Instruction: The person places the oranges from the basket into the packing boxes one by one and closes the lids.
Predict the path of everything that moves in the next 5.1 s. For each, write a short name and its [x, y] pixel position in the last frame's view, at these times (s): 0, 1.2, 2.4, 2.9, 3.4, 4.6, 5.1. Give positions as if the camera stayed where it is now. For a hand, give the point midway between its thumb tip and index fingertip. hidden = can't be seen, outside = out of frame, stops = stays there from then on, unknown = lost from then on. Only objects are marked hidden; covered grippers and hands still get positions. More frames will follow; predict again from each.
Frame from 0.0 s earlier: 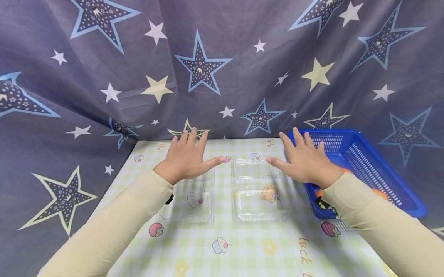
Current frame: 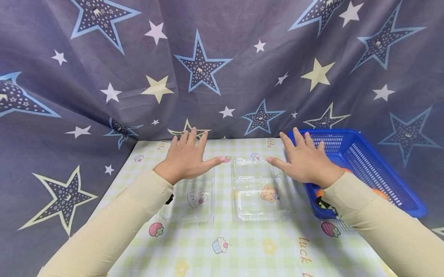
orange: hidden [316, 177] [316, 177] [317, 173] [316, 172] [317, 166] [319, 163]

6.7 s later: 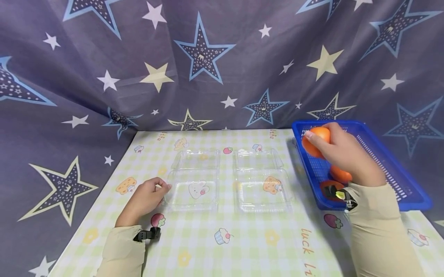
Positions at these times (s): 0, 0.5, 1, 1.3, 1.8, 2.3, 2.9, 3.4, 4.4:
orange: [316, 142] [304, 141] [303, 141] [290, 145] [271, 152] [256, 158] [238, 169] [227, 172] [206, 179]
right hand: [306, 135] [292, 139] [291, 140] [279, 144] [260, 152] [246, 159] [229, 169] [218, 170] [199, 180]

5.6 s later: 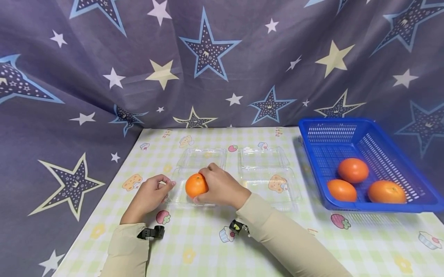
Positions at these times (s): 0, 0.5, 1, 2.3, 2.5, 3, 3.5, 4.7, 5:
orange: [197, 186] [194, 188] [191, 188] [185, 187] [184, 186] [184, 187] stops
right hand: [192, 187] [190, 188] [188, 189] [182, 189] [182, 188] [182, 188] [182, 186] [199, 175] [204, 172]

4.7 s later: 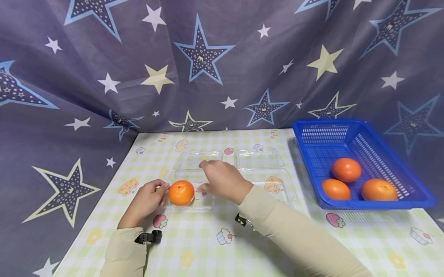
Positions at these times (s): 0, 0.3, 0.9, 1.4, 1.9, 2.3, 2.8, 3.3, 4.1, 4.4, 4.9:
right hand: [195, 178] [200, 174] [211, 171] [223, 166] [237, 163] [248, 160] [263, 152] [278, 148] [301, 145] [307, 145] [318, 146]

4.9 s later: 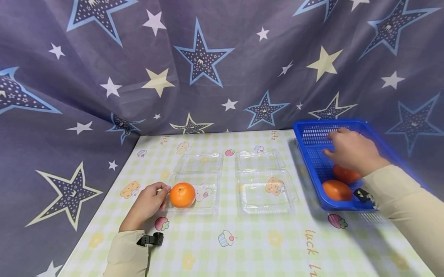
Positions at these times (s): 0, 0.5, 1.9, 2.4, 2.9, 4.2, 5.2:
orange: [346, 173] [346, 173] [344, 171] [344, 171] [344, 170] [342, 158] [339, 141]
right hand: [318, 146] [324, 148] [327, 168] [328, 173] [329, 174] [332, 157] [327, 141]

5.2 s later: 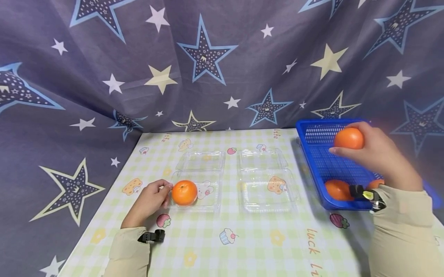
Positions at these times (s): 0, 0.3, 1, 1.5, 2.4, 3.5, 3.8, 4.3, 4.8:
orange: [349, 141] [344, 138] [331, 138] [305, 139] [275, 150] [243, 167] [240, 168] [227, 177] [214, 179]
right hand: [331, 140] [325, 136] [310, 132] [286, 134] [261, 148] [233, 166] [230, 167] [218, 176] [206, 179]

